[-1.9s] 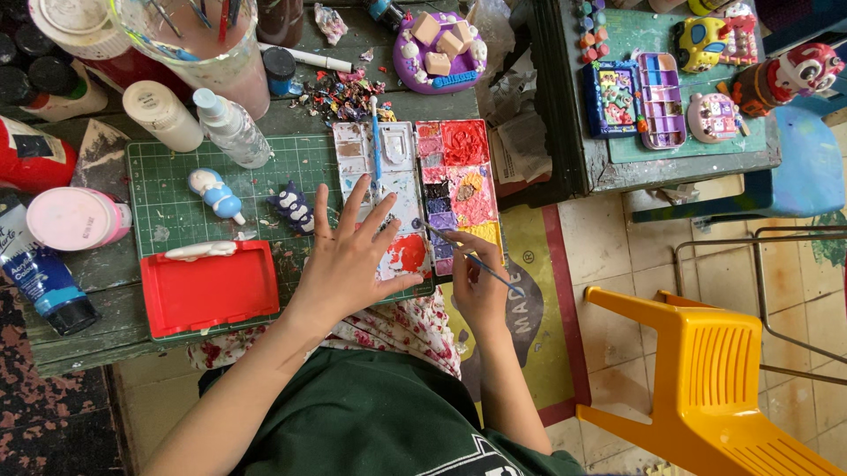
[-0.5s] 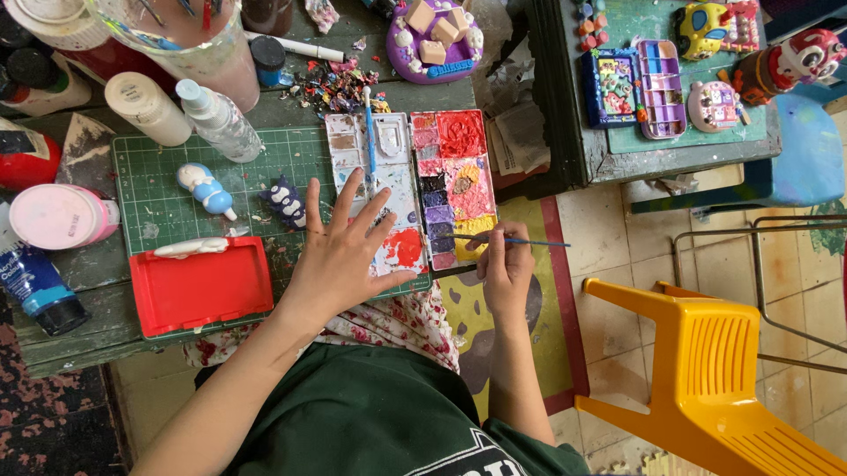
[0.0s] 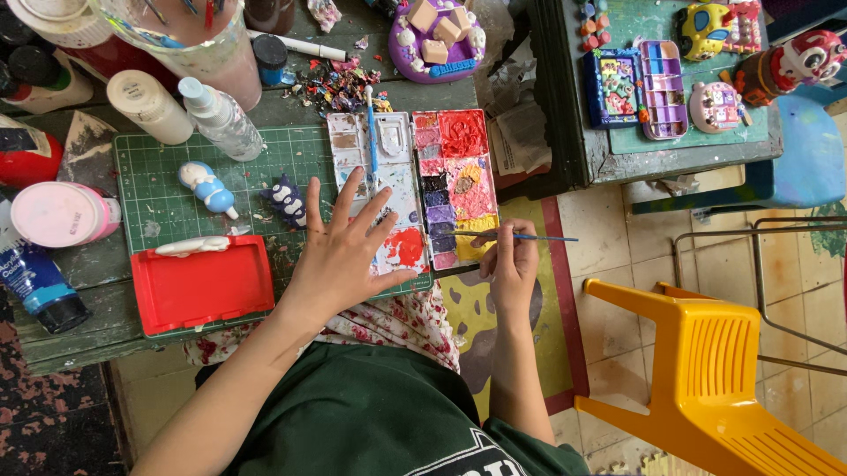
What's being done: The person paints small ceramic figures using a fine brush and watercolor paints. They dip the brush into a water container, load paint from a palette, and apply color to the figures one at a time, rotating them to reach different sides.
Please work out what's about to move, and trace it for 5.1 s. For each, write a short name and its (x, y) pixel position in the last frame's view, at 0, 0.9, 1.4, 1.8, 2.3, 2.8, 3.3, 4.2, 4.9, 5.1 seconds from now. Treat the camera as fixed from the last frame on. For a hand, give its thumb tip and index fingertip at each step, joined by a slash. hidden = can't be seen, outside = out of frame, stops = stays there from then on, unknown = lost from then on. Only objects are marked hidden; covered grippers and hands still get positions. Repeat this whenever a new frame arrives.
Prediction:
thin dark blue paintbrush: (508, 237) (481, 229) (474, 245) (474, 248) (525, 240) (471, 246) (495, 253) (476, 284) (491, 259) (470, 269)
small white paint bottle: (152, 108) (152, 108) (152, 108) (152, 108) (152, 108) (152, 108) (148, 127) (425, 326) (422, 297) (401, 318)
round white bottle cap: (132, 91) (132, 91) (132, 91) (132, 91) (132, 91) (132, 91) (130, 115) (454, 316) (443, 315) (439, 314)
left hand: (414, 278)/(389, 216) (413, 282)/(392, 221) (414, 286)/(392, 221) (414, 285)/(394, 220) (351, 247)/(347, 233) (178, 165)/(115, 130) (179, 134)/(127, 108) (451, 348)/(439, 306) (441, 336)/(431, 288) (411, 292)/(429, 317)
right hand: (508, 227)/(501, 229) (476, 224)/(473, 222) (463, 240)/(463, 234) (462, 246)/(460, 233) (532, 239)/(520, 232) (462, 249)/(450, 241) (482, 252)/(467, 245) (462, 300)/(454, 296) (460, 275)/(465, 265) (438, 292)/(439, 285)

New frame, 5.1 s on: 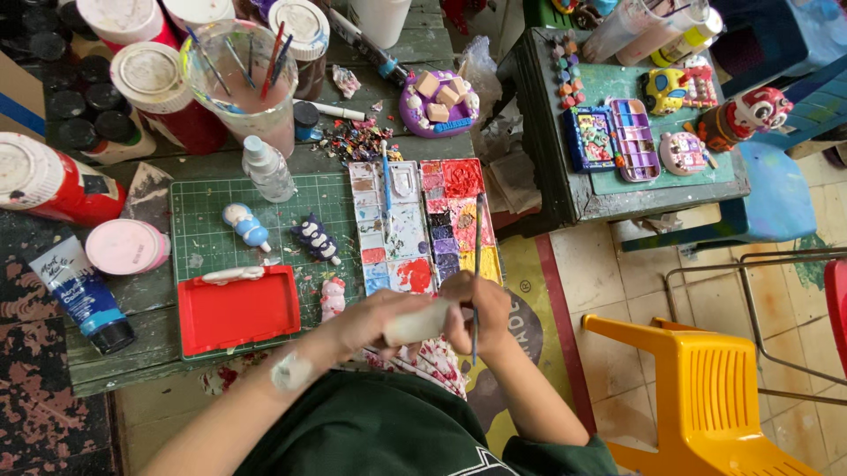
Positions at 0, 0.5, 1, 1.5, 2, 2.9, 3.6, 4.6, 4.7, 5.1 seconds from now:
thin dark blue paintbrush: (476, 278) hidden hidden hidden (499, 245) (428, 301) (457, 268) (519, 251) stops
small white paint bottle: (416, 324) (260, 284) (248, 298) (257, 301) (289, 295) (289, 284) (282, 282) (290, 289) stops
round white bottle cap: (451, 317) (363, 192) (321, 169) stops
light blue paint spatula with white ends: (386, 184) (385, 179) (383, 174) (401, 179) (452, 261) (360, 310) (399, 286) (473, 239) stops
left hand: (425, 299)/(440, 326) (300, 294)/(281, 256) (285, 297)/(253, 265) (293, 303)/(264, 269) (314, 302)/(294, 264) (303, 301)/(296, 251) (298, 299)/(289, 250) (302, 307)/(293, 261) stops
right hand: (449, 299)/(450, 292) (347, 209)/(369, 167) (347, 155)/(370, 129) (385, 154)/(400, 139) (458, 265)/(464, 251) (357, 318)/(356, 312) (405, 288)/(416, 279) (492, 242)/(496, 237) (487, 244)/(493, 240) (483, 247)/(490, 243)

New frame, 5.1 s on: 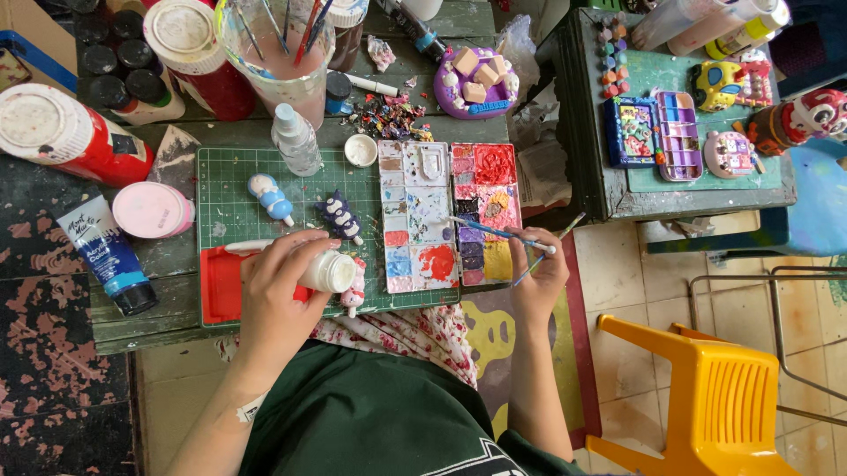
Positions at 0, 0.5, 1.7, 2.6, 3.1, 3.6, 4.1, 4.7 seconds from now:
thin dark blue paintbrush: (548, 250) (547, 256) (568, 256) (565, 260) (554, 264) (495, 339) (482, 306) (559, 261)
small white paint bottle: (324, 270) (325, 273) (320, 269) (288, 263) (319, 276) (336, 280) (338, 281) (323, 274)
light blue paint spatula with white ends: (498, 233) (495, 244) (495, 243) (510, 241) (505, 244) (405, 325) (412, 310) (498, 242)
left hand: (333, 286)/(332, 243) (333, 288)/(331, 244) (329, 286)/(328, 243) (321, 271)/(288, 232) (335, 288)/(324, 247) (342, 292)/(346, 250) (335, 290)/(349, 252) (328, 285)/(330, 247)
right hand: (514, 240)/(522, 237) (501, 250)/(509, 246) (500, 252)/(507, 252) (523, 248)/(535, 244) (517, 248)/(531, 244) (411, 337)/(429, 340) (412, 314)/(431, 309) (511, 248)/(525, 247)

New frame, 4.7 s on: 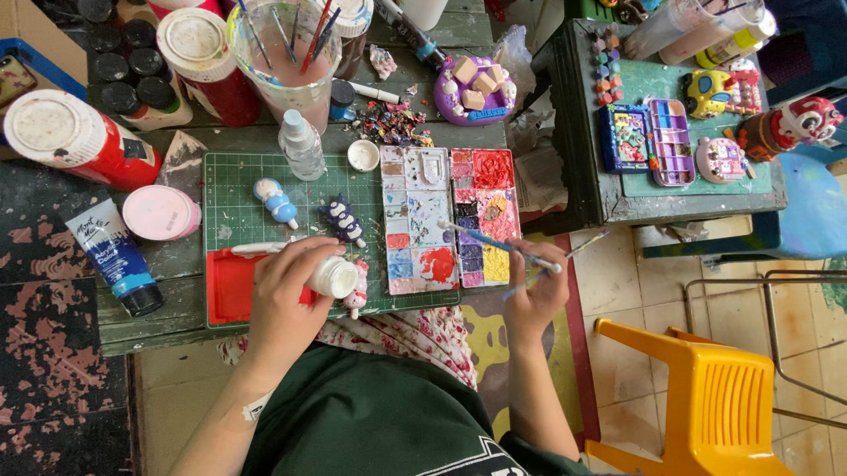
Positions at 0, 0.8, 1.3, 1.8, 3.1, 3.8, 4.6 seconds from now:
thin dark blue paintbrush: (559, 263) (543, 240) (545, 256) (543, 237) (539, 232) (560, 258) (548, 240)
light blue paint spatula with white ends: (499, 246) (479, 240) (484, 240) (479, 240) (478, 238) (486, 243) (479, 235)
right hand: (512, 251)/(526, 250) (484, 248)/(488, 245) (484, 245)/(491, 244) (483, 246)/(486, 241) (482, 242)/(484, 238) (490, 245)/(495, 252) (482, 242)/(488, 241)

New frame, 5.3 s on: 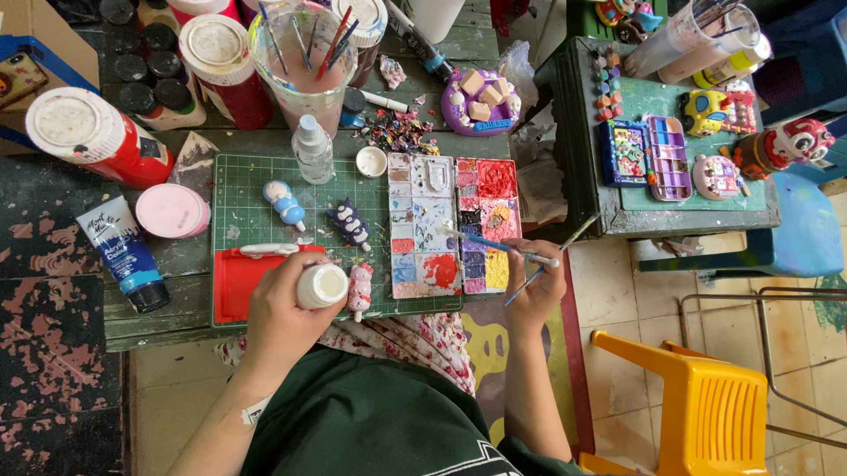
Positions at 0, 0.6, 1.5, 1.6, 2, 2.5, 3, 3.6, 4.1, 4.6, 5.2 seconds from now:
thin dark blue paintbrush: (552, 260) (522, 319) (550, 306) (542, 296) (544, 280) (475, 199) (445, 192) (399, 134) (413, 224) (423, 265) (437, 254)
small white paint bottle: (320, 287) (354, 287) (340, 280) (340, 283) (325, 286) (321, 283) (316, 280) (302, 279) (339, 255) (356, 288) (374, 271)
round white bottle cap: (372, 161) (372, 161) (372, 161) (372, 161) (372, 161) (372, 161) (372, 161) (369, 158) (364, 253) (377, 286) (394, 268)
light blue paint spatula with white ends: (499, 246) (448, 310) (497, 286) (486, 280) (475, 267) (433, 195) (413, 202) stops
left hand: (347, 288)/(323, 264) (383, 295)/(355, 261) (361, 289)/(335, 254) (360, 291)/(335, 259) (350, 288)/(325, 263) (347, 288)/(322, 259) (341, 286)/(315, 256) (329, 286)/(302, 253) (352, 267)/(335, 231) (360, 319)/(370, 288) (356, 274)/(359, 255)
right hand: (514, 251)/(523, 249) (473, 323)/(492, 325) (520, 302)/(530, 301) (512, 293)/(522, 294) (477, 271)/(495, 280) (425, 203)/(445, 211) (422, 223)/(423, 218) (366, 183)/(365, 135) (367, 275)/(403, 246) (388, 303)/(417, 276) (388, 281)/(421, 252)

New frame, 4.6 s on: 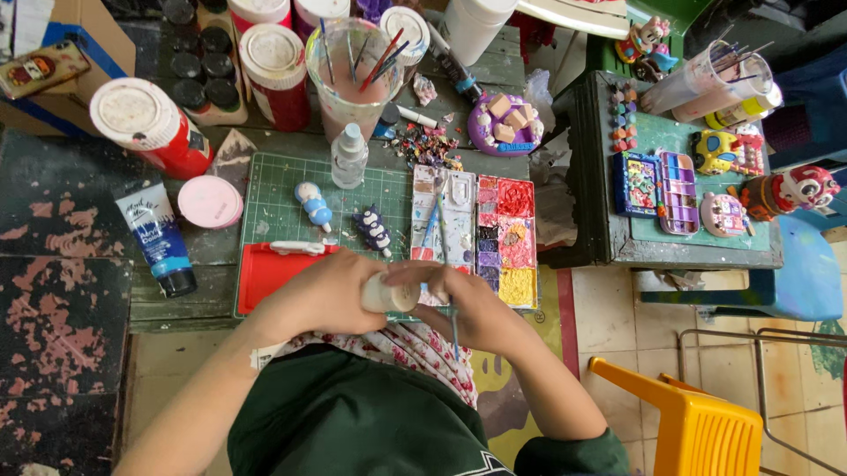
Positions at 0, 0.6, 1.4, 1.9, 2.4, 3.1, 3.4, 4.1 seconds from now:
thin dark blue paintbrush: (449, 278) (461, 268) (432, 237) (545, 247) (538, 256) (515, 247) (519, 250) (519, 258)
small white paint bottle: (383, 294) (402, 279) (331, 248) (281, 225) (279, 164) (284, 134) stops
round white bottle cap: (404, 294) (419, 278) (339, 234) (282, 202) (285, 150) (279, 121) stops
left hand: (381, 324)/(393, 295) (381, 280)/(387, 262) (396, 262)/(394, 256) (295, 208)/(296, 202) (302, 171)/(267, 138) (291, 140)/(264, 116) (296, 136)/(262, 113) (338, 245)/(316, 219)
right hand: (411, 311)/(442, 287) (412, 290)/(445, 265) (418, 253)/(420, 248) (573, 254)/(553, 255) (548, 256)/(548, 258) (521, 242)/(511, 240) (520, 245)/(509, 243) (522, 253)/(511, 251)

